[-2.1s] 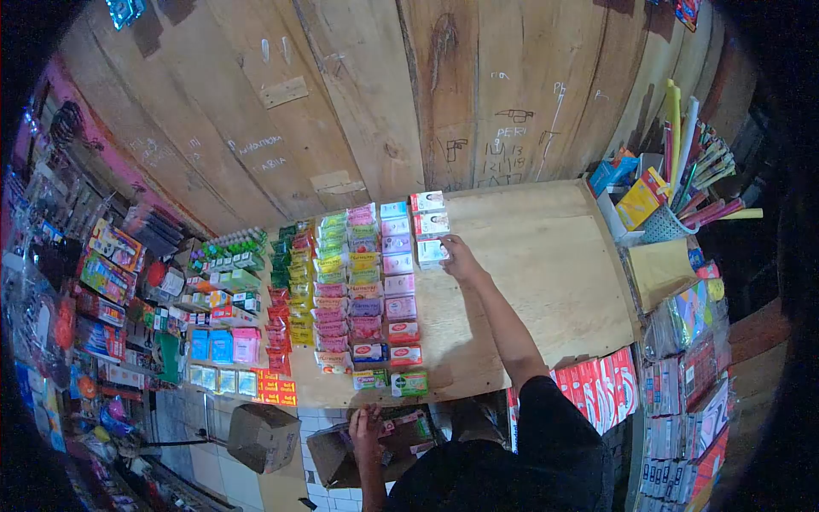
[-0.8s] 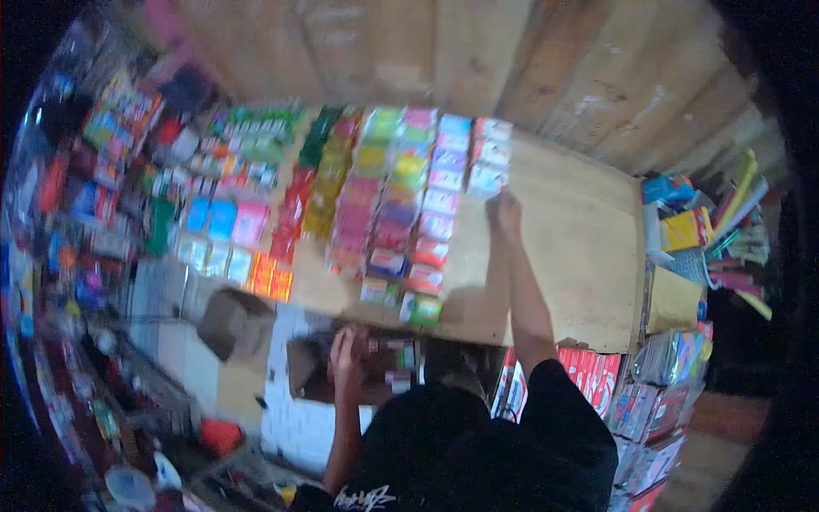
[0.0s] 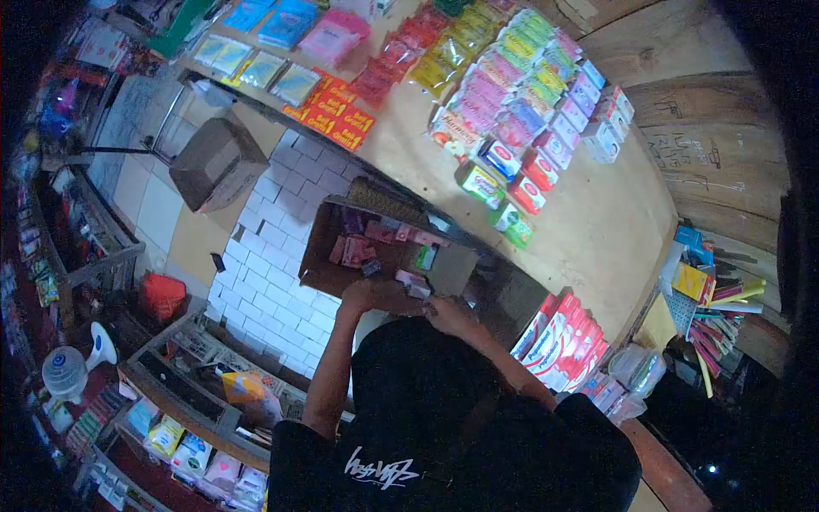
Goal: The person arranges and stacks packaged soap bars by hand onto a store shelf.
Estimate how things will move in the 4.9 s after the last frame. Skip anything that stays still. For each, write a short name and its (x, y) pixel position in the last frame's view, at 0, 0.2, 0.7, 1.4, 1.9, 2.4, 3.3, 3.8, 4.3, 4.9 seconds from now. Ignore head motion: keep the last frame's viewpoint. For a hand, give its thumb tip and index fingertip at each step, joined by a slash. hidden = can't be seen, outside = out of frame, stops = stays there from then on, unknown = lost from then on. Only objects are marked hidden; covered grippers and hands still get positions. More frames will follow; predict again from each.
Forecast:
white soap box with a woman's face: (418, 289) (418, 289) (418, 289) (400, 279) (411, 284) (460, 279) (611, 142) (639, 160) (617, 146) (627, 143)
pink soap box: (362, 250) (362, 250) (362, 250) (359, 250) (388, 266) (385, 266) (401, 262) (396, 262) (400, 266) (394, 262)
left hand: (377, 298)/(372, 289) (383, 286)/(374, 279) (362, 254)/(360, 252) (361, 259)/(365, 251) (386, 268)/(385, 259) (382, 271)/(384, 261) (388, 279)/(393, 273) (386, 272)/(388, 267) (390, 276)/(393, 270) (392, 272)/(396, 263)
right hand: (427, 310)/(429, 303) (417, 308)/(418, 305) (427, 294)/(432, 292) (397, 284)/(405, 266) (428, 271)/(423, 276) (474, 282)/(478, 273) (627, 151)/(613, 163) (639, 171)/(632, 164) (614, 148)/(608, 152) (624, 155)/(649, 152)

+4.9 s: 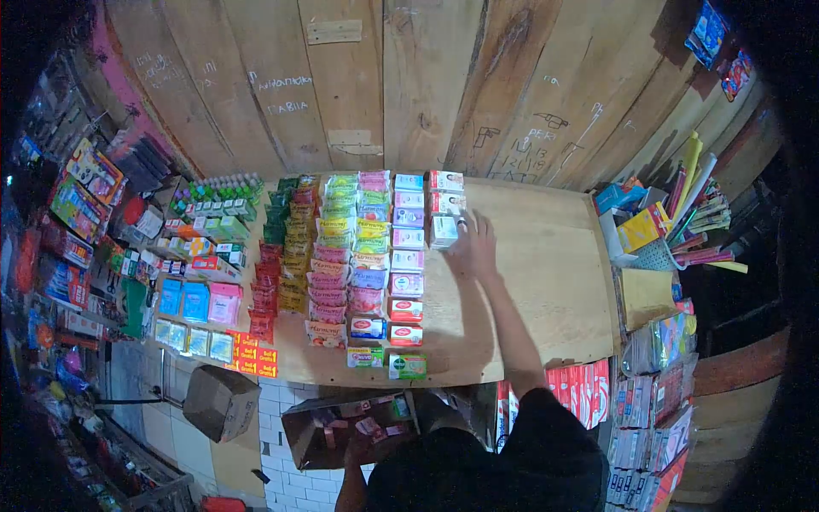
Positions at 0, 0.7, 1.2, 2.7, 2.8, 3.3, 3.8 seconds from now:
pink soap box: (369, 428) (368, 430) (372, 429) (349, 437) (346, 435) hidden hidden
left hand: (368, 436)/(368, 428) (369, 437)/(367, 427) (376, 436)/(369, 426) (347, 441)/(344, 437) (343, 442)/(340, 440) (350, 391)/(350, 394) (351, 397)/(353, 400)
right hand: (451, 241)/(467, 216) (455, 241)/(458, 215) (454, 242)/(460, 215) (382, 425)/(381, 414) (382, 428)/(382, 418) (382, 438)/(396, 425) (402, 444)/(409, 438)

